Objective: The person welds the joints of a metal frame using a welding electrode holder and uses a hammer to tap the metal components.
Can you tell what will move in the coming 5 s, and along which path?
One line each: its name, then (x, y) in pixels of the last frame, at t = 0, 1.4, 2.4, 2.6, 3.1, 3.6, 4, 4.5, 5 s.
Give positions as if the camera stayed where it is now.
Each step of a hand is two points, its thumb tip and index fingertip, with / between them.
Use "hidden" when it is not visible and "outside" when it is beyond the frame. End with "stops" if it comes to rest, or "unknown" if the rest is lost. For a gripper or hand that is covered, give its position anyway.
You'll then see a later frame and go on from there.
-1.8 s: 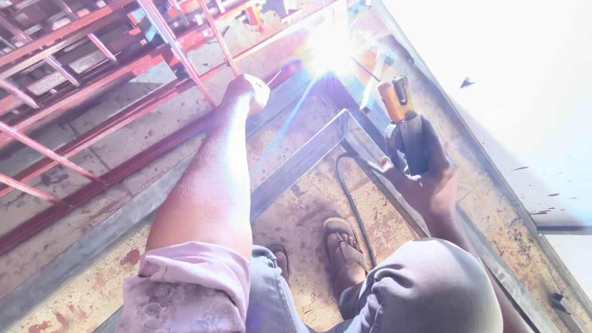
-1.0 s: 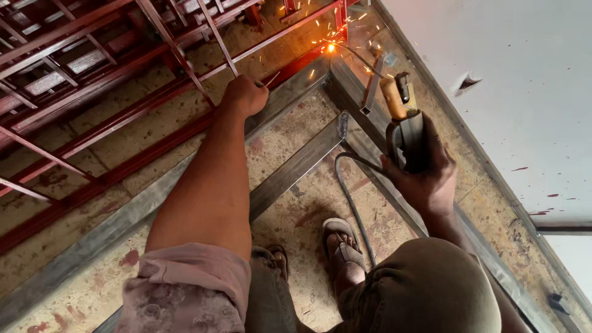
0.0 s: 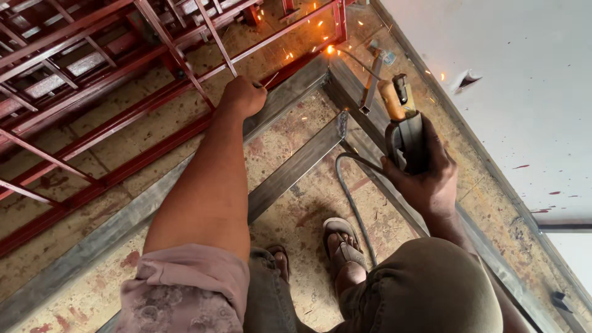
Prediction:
left hand: (263, 91)/(256, 98) (269, 94)/(268, 95) (269, 95)/(266, 98) (268, 94)/(263, 101) (266, 96)/(264, 98) (266, 97)/(259, 104) (265, 95)/(263, 100) stops

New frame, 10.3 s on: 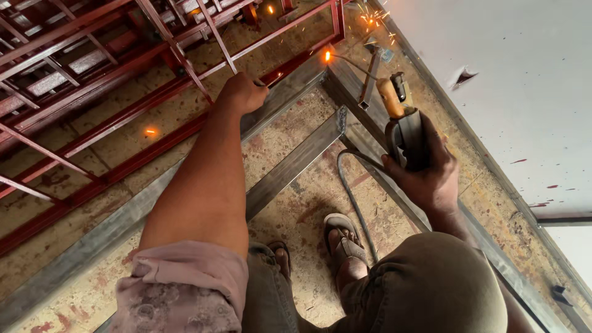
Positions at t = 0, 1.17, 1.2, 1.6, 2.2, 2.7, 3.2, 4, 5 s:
short thin welding rod stub: (275, 80) (273, 79) (273, 80) (273, 80) (275, 75) (274, 74) (272, 74) (273, 74) (279, 61)
left hand: (264, 91)/(254, 99) (263, 90)/(261, 92) (263, 91)/(260, 94) (264, 89)/(258, 92) (265, 86)/(262, 90) (265, 85)/(262, 85) (262, 84)/(260, 87) (264, 84)/(260, 88) (271, 76)/(268, 81)

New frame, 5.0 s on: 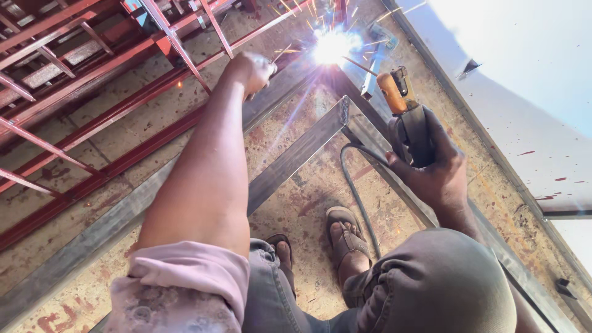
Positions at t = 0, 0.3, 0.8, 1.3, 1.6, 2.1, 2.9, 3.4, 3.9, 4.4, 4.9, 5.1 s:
short thin welding rod stub: (281, 54) (298, 48) (301, 59) (300, 58) (298, 58) (297, 51) (300, 56) stops
left hand: (273, 68)/(270, 74) (293, 67)/(283, 68) (290, 75)/(285, 63) (293, 63)/(283, 58) (289, 66)/(283, 59) (293, 63)/(279, 52) (294, 69)/(283, 61) (291, 67)/(285, 58) (288, 66)/(288, 57) (289, 68)/(285, 58) (292, 66)/(289, 49) (293, 67)/(285, 57)
right hand: (391, 156)/(427, 110) (396, 152)/(441, 104) (394, 152)/(437, 105) (392, 154)/(434, 105) (392, 156)/(430, 108) (389, 154)/(431, 108) (387, 151)/(428, 104) (386, 153)/(418, 105) (385, 154)/(422, 107) (385, 153)/(426, 105) (385, 155)/(417, 108) (385, 153)/(427, 104)

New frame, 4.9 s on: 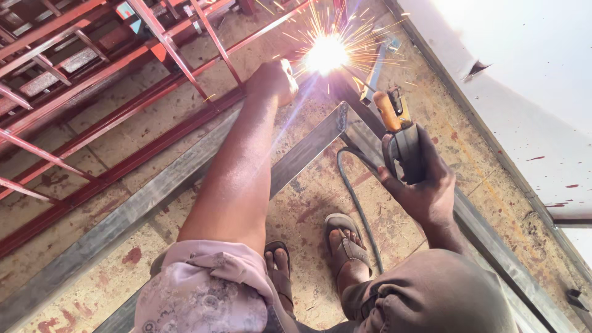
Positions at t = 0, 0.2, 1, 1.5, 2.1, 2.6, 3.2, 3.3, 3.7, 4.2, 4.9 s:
orange and black electrode holder: (401, 133) (405, 132) (405, 132) (400, 133) (396, 142) (397, 141) (412, 139) (419, 136) (424, 146) (411, 92) (376, 115)
short thin welding rod stub: (300, 72) (303, 71) (301, 70) (297, 59) (273, 28) (275, 28) (252, 39) (254, 49) (281, 77) (321, 118) (332, 106)
left hand: (293, 81)/(290, 63) (294, 81)/(287, 71) (287, 84)/(285, 75) (287, 76)/(283, 71) (268, 43)/(265, 40) (267, 46)/(264, 44) (256, 39)/(253, 35) (257, 58)/(258, 55) (340, 182)/(344, 183) (336, 144)/(346, 150) (340, 128)/(343, 137)
right hand: (384, 172)/(416, 126) (384, 169)/(426, 124) (384, 170)/(425, 125) (382, 172)/(421, 126) (379, 178)/(418, 132) (381, 178)/(417, 132) (389, 179)/(434, 133) (394, 177)/(441, 134) (395, 181)/(436, 155) (386, 127)/(420, 105) (354, 145)/(394, 115)

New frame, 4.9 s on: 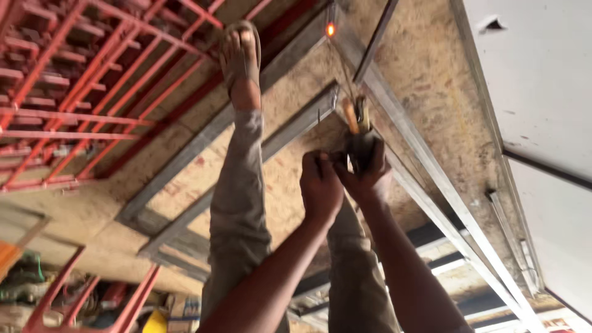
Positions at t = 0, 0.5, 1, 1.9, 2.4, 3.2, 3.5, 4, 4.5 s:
orange and black electrode holder: (358, 134) (351, 128) (357, 130) (373, 125) (376, 51) (386, 55) (411, 96) (396, 71) (400, 67)
short thin welding rod stub: (319, 128) (312, 126) (318, 122) (327, 93) (334, 73) (324, 65) hidden hidden hidden
hammer with metal tube handle: (375, 39) (375, 39) (375, 39) (375, 39) (375, 39) (375, 39) (375, 39) (390, 41) (409, 29)
left hand: (321, 156)/(324, 157) (320, 145)/(323, 148) (322, 144)/(328, 148) (330, 138)/(334, 139) (338, 109)/(347, 110) (342, 97)/(342, 101) (394, 117)/(373, 110) (385, 117)/(368, 101) (391, 109)/(372, 92)
right hand: (334, 159)/(372, 138) (330, 149)/(360, 135) (337, 146)/(361, 139) (345, 142)/(372, 129) (358, 101)/(396, 38) (363, 92)/(387, 67) (446, 120)/(398, 111) (388, 38)/(401, 41) (408, 26)/(400, 43)

